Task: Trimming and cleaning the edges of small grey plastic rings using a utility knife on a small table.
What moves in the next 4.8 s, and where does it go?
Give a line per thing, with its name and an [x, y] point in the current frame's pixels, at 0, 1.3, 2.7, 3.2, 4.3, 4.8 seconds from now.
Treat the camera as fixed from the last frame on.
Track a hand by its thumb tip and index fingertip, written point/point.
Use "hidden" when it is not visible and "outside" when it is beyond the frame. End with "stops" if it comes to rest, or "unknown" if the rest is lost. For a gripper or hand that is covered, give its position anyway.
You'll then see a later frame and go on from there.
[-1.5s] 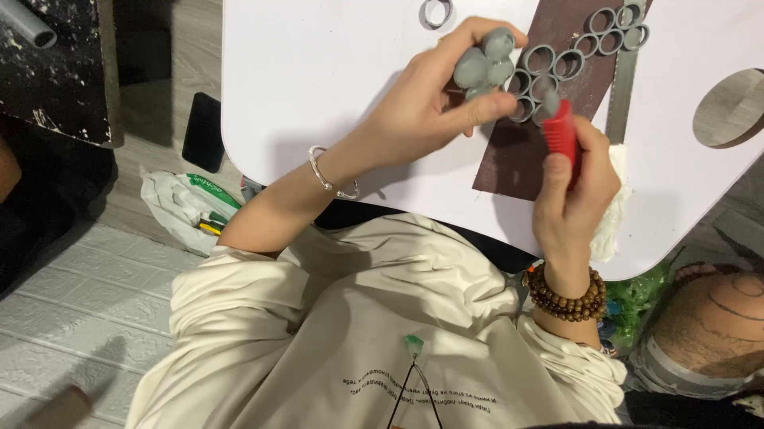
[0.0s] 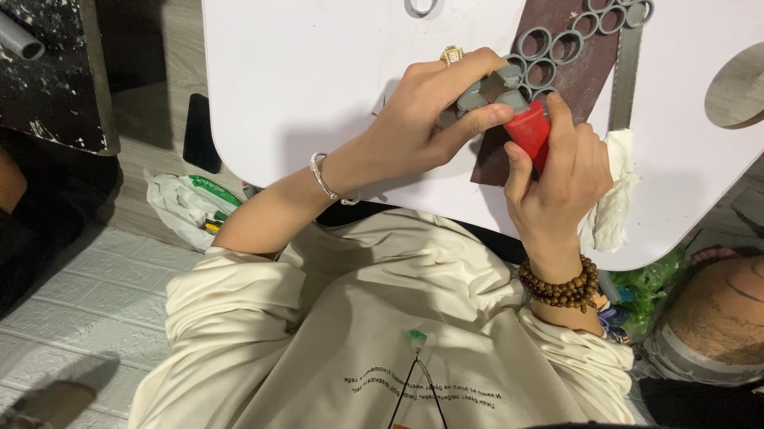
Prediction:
red utility knife: [529, 129] [547, 135] [531, 143] [527, 143] [539, 134] [533, 135]
left hand: [506, 109]/[510, 86] [523, 123]/[511, 96] [508, 130]/[514, 92] [508, 121]/[510, 95] [504, 125]/[497, 101] [498, 118]/[492, 101]
right hand: [515, 145]/[551, 101] [538, 150]/[563, 113] [517, 159]/[545, 118] [510, 153]/[542, 121] [527, 142]/[557, 113] [516, 143]/[547, 112]

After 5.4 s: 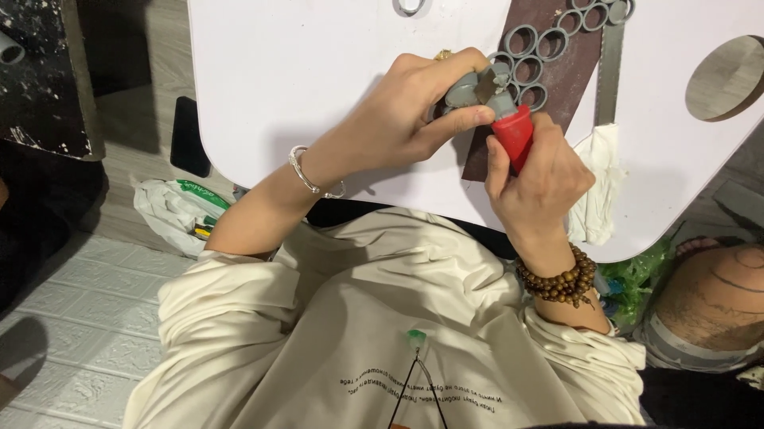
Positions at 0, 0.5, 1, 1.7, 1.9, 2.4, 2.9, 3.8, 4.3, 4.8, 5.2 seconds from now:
grey plastic lobed piece: [475, 86] [493, 77] [491, 79] [493, 80] [491, 78] [493, 82] [491, 91] [485, 28] [481, 26] [485, 17] [485, 18]
red utility knife: [513, 132] [516, 126] [526, 123] [516, 125] [513, 123] [623, 108] [565, 96] [565, 61] [534, 84] stops
left hand: [492, 114]/[479, 96] [509, 109]/[510, 76] [500, 99]/[499, 94] [499, 98]/[506, 80] [500, 94]/[501, 81] [506, 96]/[507, 95] [498, 107]/[503, 88] [504, 49]/[511, 34] [508, 50]/[492, 36] [507, 39]/[491, 34] [507, 38]/[488, 31]
right hand: [496, 139]/[528, 122] [498, 131]/[528, 106] [507, 125]/[535, 108] [496, 125]/[528, 104] [495, 123]/[523, 104] [577, 98]/[594, 97] [525, 81]/[534, 93] [546, 78]/[563, 21] [511, 91]/[542, 39] [515, 87]/[550, 30] [509, 82]/[550, 31]

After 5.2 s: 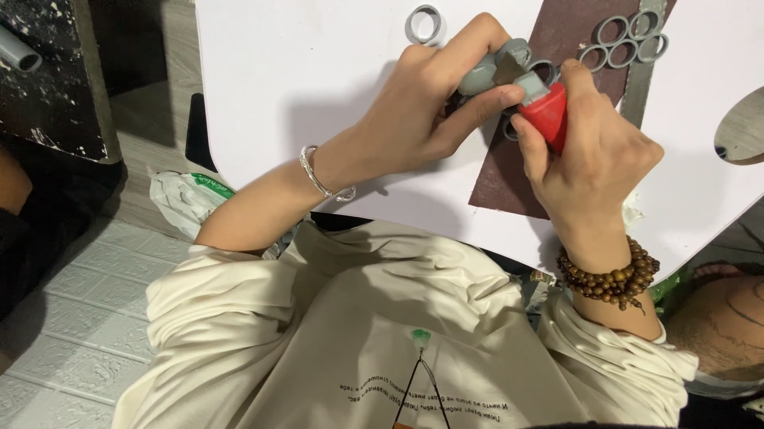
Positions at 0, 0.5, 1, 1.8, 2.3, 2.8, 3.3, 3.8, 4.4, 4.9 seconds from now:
grey plastic lobed piece: [493, 68] [498, 58] [489, 69] [487, 97] [485, 101] [488, 103] [482, 94] [493, 115] [498, 121] [505, 91]
red utility knife: [544, 113] [544, 107] [546, 111] [540, 123] [541, 125] [548, 126] [613, 98] [614, 115] [581, 122] [587, 94]
left hand: [513, 93]/[496, 78] [521, 84]/[510, 65] [515, 111]/[495, 81] [514, 132]/[504, 106] [514, 132]/[494, 113] [521, 127]/[499, 110] [529, 126]/[499, 118] [530, 165]/[508, 128] [528, 156]/[528, 111] [504, 117]/[539, 93]
right hand: [520, 117]/[568, 64] [523, 108]/[559, 65] [520, 120]/[554, 90] [516, 138]/[549, 116] [518, 139]/[556, 119] [523, 137]/[566, 120] [579, 106]/[606, 98] [542, 115]/[565, 84] [537, 107]/[551, 125] [556, 95]/[561, 87]

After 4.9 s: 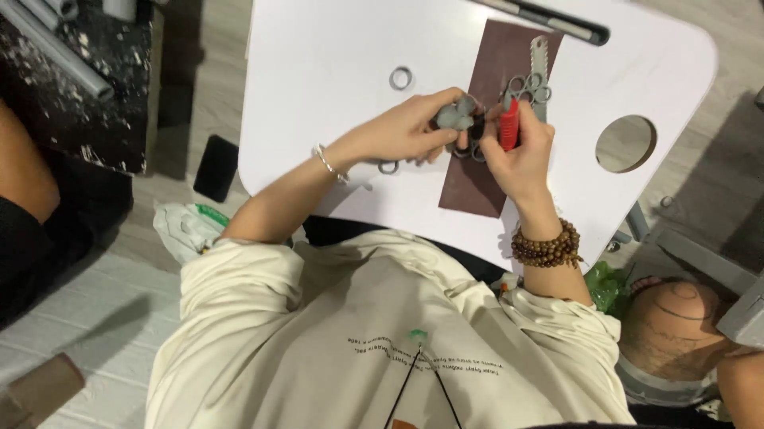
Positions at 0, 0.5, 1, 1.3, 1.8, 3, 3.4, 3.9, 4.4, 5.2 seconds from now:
grey plastic lobed piece: [455, 116] [446, 82] [447, 83] [446, 86] [446, 90] [445, 85] [444, 85] [443, 85] [444, 81] [461, 120]
red utility knife: [510, 124] [500, 122] [487, 125] [485, 128] [484, 131] [480, 129] [478, 127] [477, 127] [480, 125] [515, 139]
left hand: [456, 132]/[476, 117] [451, 90]/[474, 73] [451, 102]/[474, 77] [462, 110]/[474, 82] [459, 111]/[469, 90] [459, 102]/[460, 96] [459, 100]/[443, 108] [457, 97]/[427, 108] [460, 93]/[440, 105] [465, 134]/[474, 110]
right hand: [491, 125]/[493, 119] [484, 124]/[494, 106] [474, 128]/[483, 107] [471, 130]/[480, 108] [470, 132]/[478, 113] [464, 127]/[487, 105] [462, 123]/[487, 104] [462, 125]/[485, 105] [466, 122]/[485, 109] [479, 127]/[486, 122]

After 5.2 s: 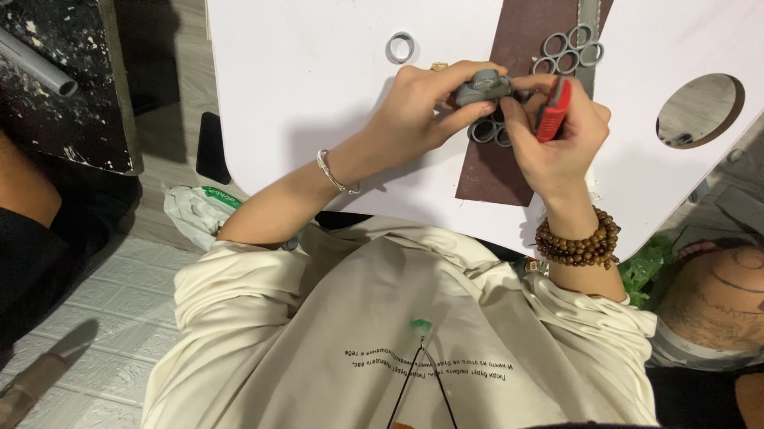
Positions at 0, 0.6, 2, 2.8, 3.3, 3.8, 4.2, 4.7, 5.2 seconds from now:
grey plastic lobed piece: [483, 88] [488, 91] [465, 69] [469, 60] [478, 77] [297, 140] [226, 123] [245, 111] [272, 127]
red utility knife: [554, 110] [549, 106] [513, 103] [507, 102] [502, 115] [376, 190] [290, 179] [306, 185] [327, 194]
black smartphone: hidden hidden hidden hidden hidden hidden [452, 239] [450, 234] [575, 274]
left hand: [488, 108]/[501, 75] [492, 112]/[507, 76] [467, 77]/[494, 29] [473, 84]/[508, 28] [483, 99]/[513, 49] [280, 158]/[310, 109] [203, 138]/[238, 110] [235, 131]/[261, 88] [280, 144]/[292, 105]
right hand: [507, 94]/[517, 89] [519, 98]/[521, 102] [486, 109]/[513, 68] [483, 104]/[508, 72] [478, 111]/[512, 99] [542, 270]/[596, 217] [453, 249]/[473, 242] [432, 242]/[469, 236] [537, 259]/[624, 290]

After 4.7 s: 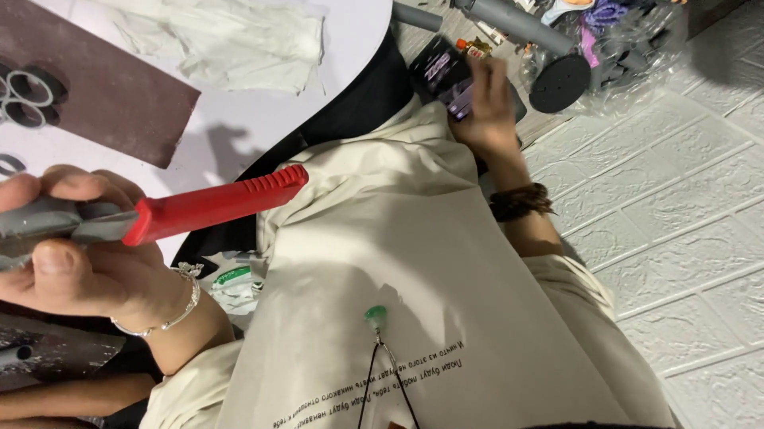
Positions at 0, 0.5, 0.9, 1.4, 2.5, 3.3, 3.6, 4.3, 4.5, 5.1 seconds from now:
grey plastic lobed piece: [42, 224] [114, 196] [181, 166] [204, 135] [224, 109] [226, 109] [227, 106] [223, 100] [227, 97] [230, 78]
red utility knife: [197, 210] [241, 189] [293, 160] [306, 130] [330, 116] [332, 118] [333, 116] [328, 115] [330, 117] [315, 121]
black smartphone: [446, 77] outside outside outside outside outside outside outside outside hidden
left hand: [51, 249]/[32, 190] [128, 205]/[116, 156] [198, 173]/[185, 120] [223, 138]/[207, 84] [241, 110]/[235, 54] [243, 112]/[239, 55] [243, 108]/[241, 53] [238, 103]/[238, 49] [241, 100]/[242, 46] [233, 86]/[252, 25]
right hand: [436, 104]/[469, 58] [526, 14]/outside outside outside outside outside outside outside outside [598, 2]/outside

